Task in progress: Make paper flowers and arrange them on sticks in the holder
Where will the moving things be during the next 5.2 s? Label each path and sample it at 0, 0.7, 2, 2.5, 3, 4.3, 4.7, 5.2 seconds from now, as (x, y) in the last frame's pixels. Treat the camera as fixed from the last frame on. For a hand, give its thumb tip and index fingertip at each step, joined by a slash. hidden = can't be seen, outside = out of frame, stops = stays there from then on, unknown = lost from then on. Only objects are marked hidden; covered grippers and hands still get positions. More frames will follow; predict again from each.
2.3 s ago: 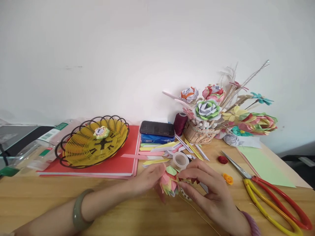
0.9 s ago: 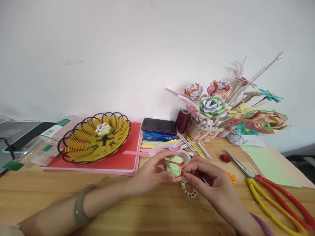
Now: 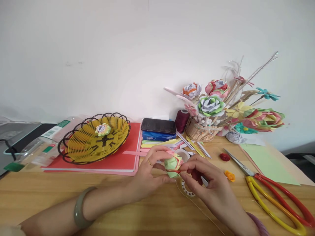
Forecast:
left hand: (174, 180)/(173, 158) (173, 180)/(174, 160) (175, 186)/(174, 158) (175, 185)/(174, 159) (175, 182)/(176, 160) (178, 183)/(177, 162) stops
right hand: (182, 171)/(179, 175) (183, 171)/(179, 182) (179, 174)/(178, 183) (178, 176)/(179, 184) (180, 176)/(176, 183) (177, 176)/(177, 183) stops

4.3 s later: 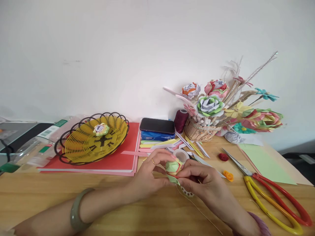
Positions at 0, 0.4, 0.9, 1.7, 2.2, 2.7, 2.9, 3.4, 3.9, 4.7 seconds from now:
pink, yellow and green paper flower: (173, 170) (173, 171) (173, 170) (173, 166) (173, 180) (174, 179) (173, 171) (172, 174) (170, 174) (172, 169)
left hand: (176, 184)/(176, 162) (177, 183)/(177, 162) (178, 183)/(176, 162) (178, 181)/(174, 158) (168, 160)/(179, 179) (167, 168)/(183, 165) (176, 185)/(180, 159) (167, 172)/(182, 170) (160, 155)/(178, 177) (170, 166)/(178, 161)
right hand: (175, 176)/(175, 184) (173, 177)/(176, 184) (174, 175)/(176, 183) (180, 169)/(179, 179) (181, 172)/(177, 176) (182, 169)/(182, 177) (184, 165)/(183, 171) (181, 170)/(176, 167) (179, 167)/(176, 169) (185, 168)/(178, 165)

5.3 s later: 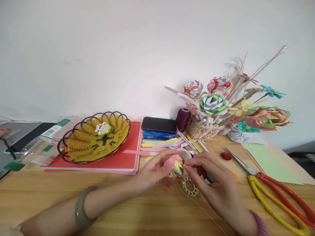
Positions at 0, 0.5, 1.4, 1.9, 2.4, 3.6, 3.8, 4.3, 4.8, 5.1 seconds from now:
pink, yellow and green paper flower: (175, 167) (175, 169) (174, 170) (172, 172) (173, 174) (175, 170) stops
left hand: (174, 165)/(179, 153) (180, 179)/(181, 155) (180, 180)/(178, 158) (172, 170)/(177, 163) (173, 172)/(178, 167) (181, 178)/(181, 153) (180, 178)/(181, 156) (181, 182)/(180, 157) (182, 185)/(181, 157) (181, 181)/(179, 156)
right hand: (188, 167)/(184, 169) (183, 168)/(187, 177) (182, 170)/(182, 177) (179, 173)/(179, 179) (176, 176)/(175, 181) (180, 176)/(179, 183) (179, 175)/(178, 182) (179, 176)/(181, 185) (179, 177)/(182, 185) (180, 175)/(180, 184)

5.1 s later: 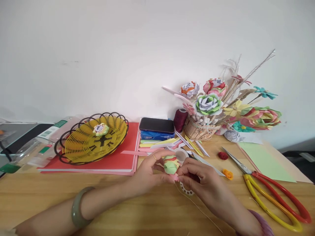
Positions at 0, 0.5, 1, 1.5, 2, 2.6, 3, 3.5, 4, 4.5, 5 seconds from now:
left hand: (178, 181)/(176, 156) (178, 182)/(176, 156) (173, 165)/(175, 151) (168, 164)/(174, 150) (173, 177)/(170, 149) (173, 178)/(170, 150) (175, 178)/(171, 152) (175, 179)/(172, 153) (178, 185)/(174, 156) (178, 181)/(171, 155) (177, 181)/(170, 156)
right hand: (177, 174)/(176, 183) (175, 175)/(178, 182) (181, 168)/(173, 170) (181, 173)/(178, 176) (181, 170)/(178, 176) (178, 169)/(175, 177) (177, 173)/(175, 179) (177, 173)/(172, 178) (176, 175)/(178, 183) (176, 172)/(177, 181) (175, 173)/(175, 181)

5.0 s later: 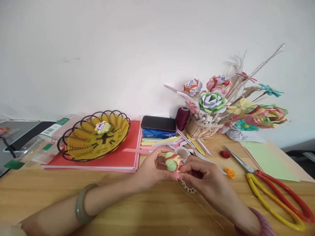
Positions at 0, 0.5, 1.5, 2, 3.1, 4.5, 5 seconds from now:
pink, yellow and green paper flower: (173, 163) (175, 162) (176, 167) (174, 174) (176, 177) (175, 166) (175, 166)
left hand: (179, 179)/(172, 154) (169, 158)/(176, 155) (176, 172)/(185, 155) (167, 159)/(182, 171) (173, 166)/(183, 168) (170, 163)/(180, 154) (183, 185)/(177, 151)
right hand: (177, 171)/(178, 179) (189, 166)/(182, 157) (182, 167)/(186, 170) (186, 167)/(186, 169) (189, 172)/(181, 164) (193, 160)/(192, 170) (184, 172)/(184, 175)

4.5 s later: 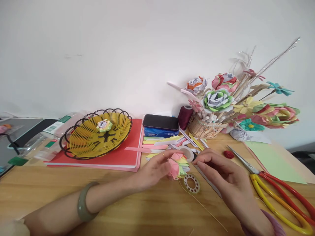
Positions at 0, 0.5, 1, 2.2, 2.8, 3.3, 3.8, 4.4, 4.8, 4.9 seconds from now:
pink, yellow and green paper flower: (178, 166) (178, 166) (181, 166) (174, 162) (172, 161) (173, 169) (174, 171) (176, 174) (174, 171) (174, 170)
left hand: (173, 163)/(183, 154) (186, 186)/(180, 150) (166, 146)/(185, 163) (182, 183)/(182, 151) (179, 178)/(181, 150) (179, 178)/(189, 161) (179, 178)/(191, 163) (178, 177)/(195, 173) (175, 174)/(190, 165) (176, 175)/(190, 165)
right hand: (197, 160)/(196, 170) (188, 172)/(188, 175) (196, 177)/(192, 174) (190, 170)/(187, 165) (189, 165)/(189, 174) (183, 166)/(186, 175) (184, 166)/(186, 176) (185, 173)/(188, 178) (186, 166)/(187, 174) (185, 167)/(187, 174)

